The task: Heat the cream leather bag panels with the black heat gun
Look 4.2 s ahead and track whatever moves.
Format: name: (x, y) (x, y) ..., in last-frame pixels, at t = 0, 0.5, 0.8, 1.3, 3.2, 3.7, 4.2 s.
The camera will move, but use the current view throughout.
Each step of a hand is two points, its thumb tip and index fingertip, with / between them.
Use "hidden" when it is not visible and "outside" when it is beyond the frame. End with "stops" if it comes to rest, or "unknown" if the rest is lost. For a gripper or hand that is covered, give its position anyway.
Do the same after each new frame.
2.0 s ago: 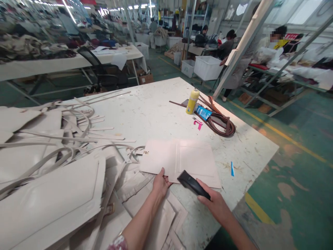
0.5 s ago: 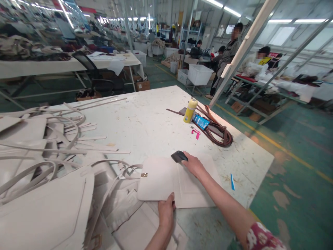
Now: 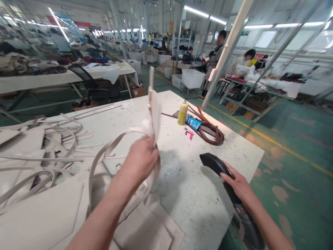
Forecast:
black heat gun: (214, 164) (238, 192) (203, 205) (184, 171) (161, 209) (142, 200) (158, 164)
cream leather bag panel: (155, 118) (175, 176) (174, 177) (171, 178) hidden hidden (173, 182)
left hand: (156, 152)/(155, 156) (174, 198)/(178, 183) (166, 191)/(174, 180) (166, 198)/(174, 183) unknown
right hand: (223, 174)/(223, 162) (245, 205)/(248, 194) (215, 222)/(210, 200) (189, 181)/(190, 167) (175, 221)/(166, 201) (149, 206)/(145, 190) (162, 169)/(163, 158)

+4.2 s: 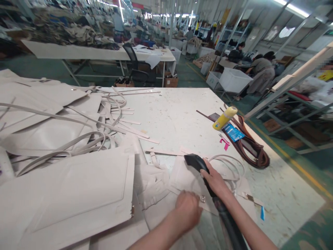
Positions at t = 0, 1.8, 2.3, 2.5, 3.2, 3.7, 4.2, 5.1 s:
black heat gun: (197, 163) (234, 235) (288, 240) (276, 244) (251, 235) (249, 215) (250, 227) (247, 211)
cream leather bag panel: hidden hidden (180, 184) (187, 185) (186, 183) (188, 182) (190, 184) (191, 185)
right hand: (202, 170)/(202, 159) outside/(249, 245) outside/(299, 248) outside/(285, 242) outside/(258, 231) (264, 241)/(258, 219) outside/(260, 225) (263, 231)/(254, 209)

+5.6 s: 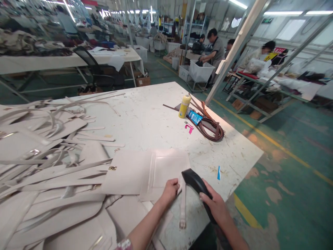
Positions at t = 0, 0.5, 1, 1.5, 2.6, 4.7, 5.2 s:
black heat gun: (195, 181) (193, 158) (188, 151) (171, 194) (163, 178) (230, 157) (216, 153)
cream leather bag panel: (147, 173) (149, 176) (151, 177) (158, 171) (158, 167) hidden hidden
left hand: (183, 187)/(185, 188) (185, 202)/(193, 189) (192, 196)/(197, 187) (147, 189)/(155, 184) (145, 184)/(151, 176) unknown
right hand: (204, 192)/(204, 179) (198, 162)/(196, 154) (194, 157)/(193, 149) (182, 206)/(177, 187) (168, 190)/(170, 174) (233, 165)/(234, 159) (219, 160)/(221, 154)

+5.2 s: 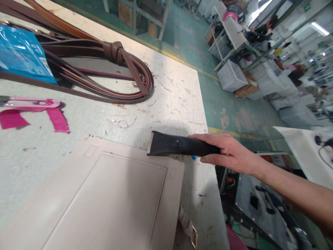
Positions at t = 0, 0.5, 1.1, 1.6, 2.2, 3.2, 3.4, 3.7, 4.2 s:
black heat gun: (180, 145) (188, 171) hidden outside outside outside hidden hidden hidden
right hand: (201, 161)/(189, 140) (230, 195)/(203, 155) unknown

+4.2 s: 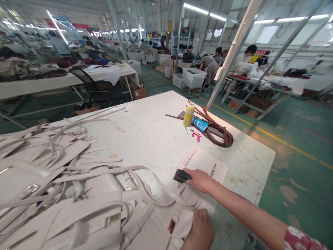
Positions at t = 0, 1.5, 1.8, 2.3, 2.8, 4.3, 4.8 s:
black heat gun: (182, 176) (183, 171) (196, 175) (215, 168) (242, 166) hidden hidden
cream leather bag panel: (187, 194) (189, 196) (192, 198) (191, 190) (191, 186) (203, 185) outside
left hand: (208, 225)/(205, 217) (207, 227)/(207, 223) (185, 192)/(187, 189) (177, 191)/(182, 183) (206, 197)/(211, 181) (202, 211)/(190, 199) unknown
right hand: (189, 182)/(183, 172) (191, 176)/(189, 165) (205, 183)/(201, 169) (224, 177)/(221, 164) (249, 172)/(247, 162) unknown

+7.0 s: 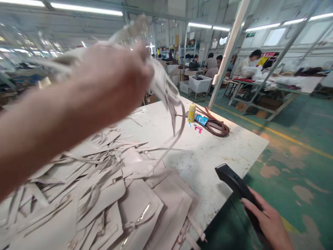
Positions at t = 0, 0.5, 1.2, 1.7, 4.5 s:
black heat gun: (234, 183) (192, 200) (166, 195) (165, 174) (144, 172)
cream leather bag panel: (151, 66) (146, 185) (149, 185) (150, 186) (147, 189)
left hand: (143, 80)/(140, 91) (151, 208)/(157, 201) (153, 206)/(154, 210) (153, 208)/(153, 213) (138, 203)/(136, 188)
right hand: (245, 198)/(246, 188) (203, 214)/(199, 196) (172, 201)/(169, 187) (171, 182)/(172, 171) (148, 175)/(149, 169)

